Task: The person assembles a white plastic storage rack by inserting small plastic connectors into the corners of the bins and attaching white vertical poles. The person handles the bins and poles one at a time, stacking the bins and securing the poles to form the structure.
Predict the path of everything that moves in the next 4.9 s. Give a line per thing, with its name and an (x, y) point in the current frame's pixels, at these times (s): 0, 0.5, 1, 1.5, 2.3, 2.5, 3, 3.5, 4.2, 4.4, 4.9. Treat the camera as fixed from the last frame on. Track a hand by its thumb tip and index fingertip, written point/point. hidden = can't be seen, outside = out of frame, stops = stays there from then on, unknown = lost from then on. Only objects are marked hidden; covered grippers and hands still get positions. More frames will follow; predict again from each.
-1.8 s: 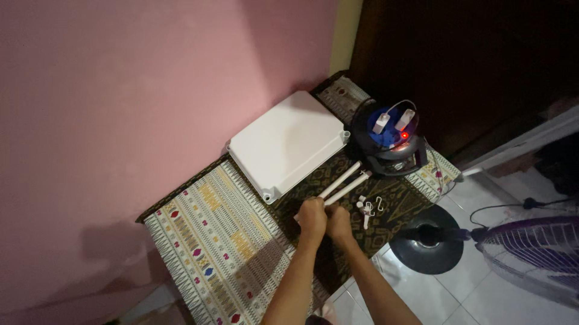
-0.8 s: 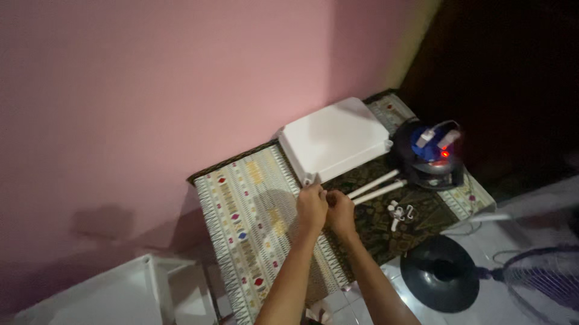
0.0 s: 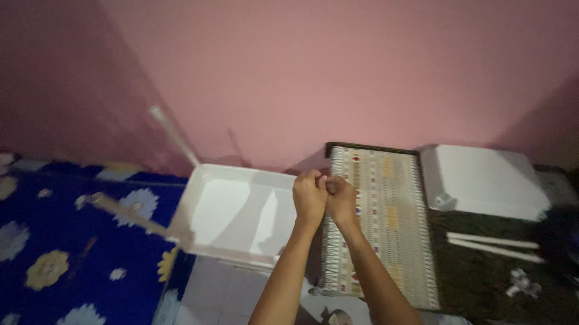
white plastic pole: (132, 217) (132, 217) (136, 213) (136, 208) (197, 170) (233, 160) (324, 148) (408, 155) (517, 195) (539, 216) (525, 255)
left hand: (324, 177)/(319, 177) (201, 197)/(197, 195) (151, 217)/(140, 213) (152, 211)/(147, 211) (207, 185)/(199, 181) (239, 176)/(231, 171) (322, 166)/(313, 160) (396, 174)/(393, 166) (490, 206)/(491, 198) (503, 223)/(504, 215) (502, 252)/(503, 247)
right hand: (322, 183)/(326, 183) (209, 201)/(209, 197) (160, 225)/(165, 222) (155, 223)/(159, 220) (208, 194)/(208, 193) (239, 185)/(238, 183) (317, 175)/(318, 176) (388, 181)/(389, 179) (480, 210)/(485, 205) (498, 224)/(498, 221) (487, 252)/(484, 254)

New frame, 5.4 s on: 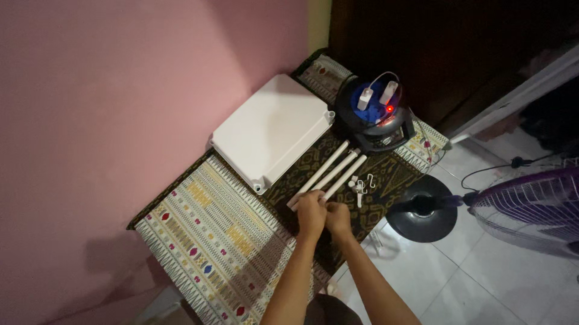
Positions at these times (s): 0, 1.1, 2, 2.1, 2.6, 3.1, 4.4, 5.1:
left hand: (322, 200)/(322, 193) (314, 190)/(312, 190) (97, 320)/(87, 318) outside outside outside outside outside
right hand: (320, 206)/(323, 209) (314, 196)/(317, 193) (120, 311)/(123, 303) outside/(92, 324) outside outside outside outside

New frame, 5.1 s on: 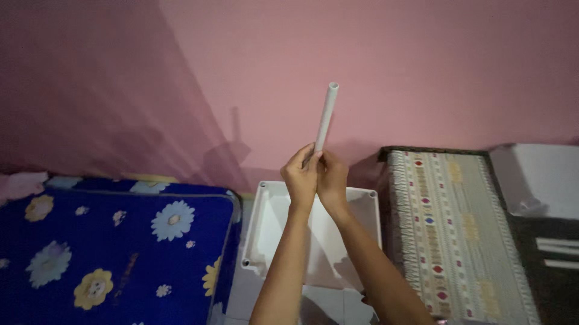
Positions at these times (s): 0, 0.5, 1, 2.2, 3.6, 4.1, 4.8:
white plastic pole: (322, 131) (413, 137) (522, 170) outside (575, 276) stops
left hand: (318, 152)/(314, 143) (405, 158)/(401, 147) (502, 188)/(500, 177) outside outside/(577, 267) (556, 226)/(548, 224) (417, 191)/(413, 192)
right hand: (317, 157)/(316, 156) (396, 163)/(394, 165) (497, 190)/(494, 189) (577, 276)/(568, 283) (570, 270)/(569, 273) (546, 228)/(543, 228) (410, 197)/(410, 197)

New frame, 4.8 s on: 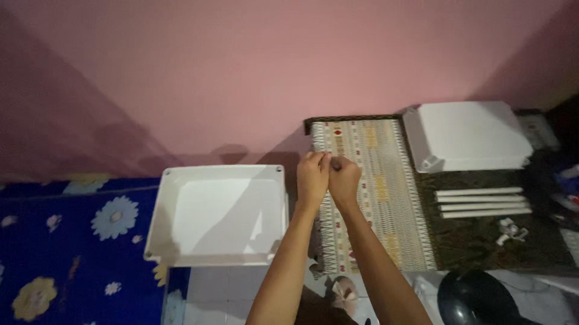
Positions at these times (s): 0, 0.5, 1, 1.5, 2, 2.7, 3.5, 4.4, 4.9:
white plastic bin: (220, 214) (220, 214) (220, 214) (220, 207) (231, 202) (233, 209) (225, 208) (245, 204) (242, 203)
left hand: (328, 155)/(327, 155) (282, 172)/(282, 171) (283, 184)/(282, 186) (281, 184)/(279, 188) (275, 173)/(272, 173) (290, 165)/(288, 168) (227, 159)/(229, 165) (186, 177)/(184, 184) (188, 184)/(187, 189)
right hand: (327, 160)/(329, 160) (286, 175)/(294, 180) (285, 185)/(294, 191) (281, 186)/(292, 188) (288, 172)/(296, 170) (282, 174)/(284, 175) (279, 164)/(274, 169) (292, 160)/(297, 167) (289, 160)/(293, 160)

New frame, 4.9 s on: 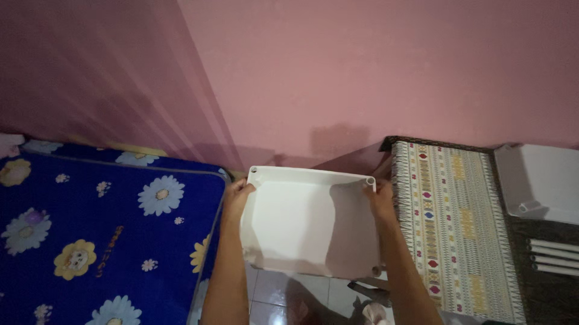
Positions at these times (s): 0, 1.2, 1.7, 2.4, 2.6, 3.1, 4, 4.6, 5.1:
white plastic bin: (311, 221) (325, 208) (330, 197) (336, 190) (333, 191) (326, 182) (410, 183) (543, 196) outside
left hand: (254, 188)/(251, 193) (250, 160)/(244, 173) (240, 163)/(246, 171) (247, 181)/(262, 187) (246, 189)/(255, 193) (247, 197)/(253, 187) (344, 199)/(336, 192) (492, 203)/(475, 194) (554, 195)/(538, 185)
right hand: (365, 184)/(366, 183) (396, 165)/(394, 163) (408, 186)/(419, 170) (407, 214)/(435, 180) (392, 233)/(422, 181) (381, 253)/(399, 191) (485, 218)/(485, 198) outside outside

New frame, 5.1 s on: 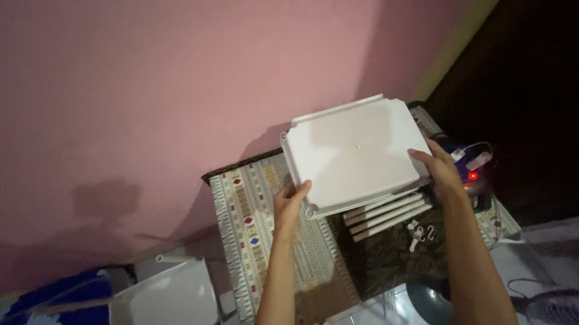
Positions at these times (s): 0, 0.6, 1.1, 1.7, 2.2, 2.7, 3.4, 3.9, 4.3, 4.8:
white plastic bin: (356, 153) (363, 143) (365, 139) (367, 139) (372, 138) stops
white plastic pole: outside outside outside outside outside outside outside outside outside (202, 312)
left hand: (307, 183)/(304, 175) (327, 168)/(326, 169) (332, 161)/(329, 163) (329, 170)/(315, 167) (280, 203)/(271, 189) (220, 291)/(217, 277) outside/(211, 315) outside/(208, 312) (204, 324)/(203, 312) (201, 303)/(198, 291)
right hand: (412, 152)/(414, 141) (410, 134)/(411, 126) (410, 130)/(411, 124) (396, 137)/(410, 122) (319, 181)/(328, 163) (222, 289)/(219, 271) outside/(203, 318) (201, 324)/(201, 316) outside/(192, 320) (207, 319)/(208, 302)

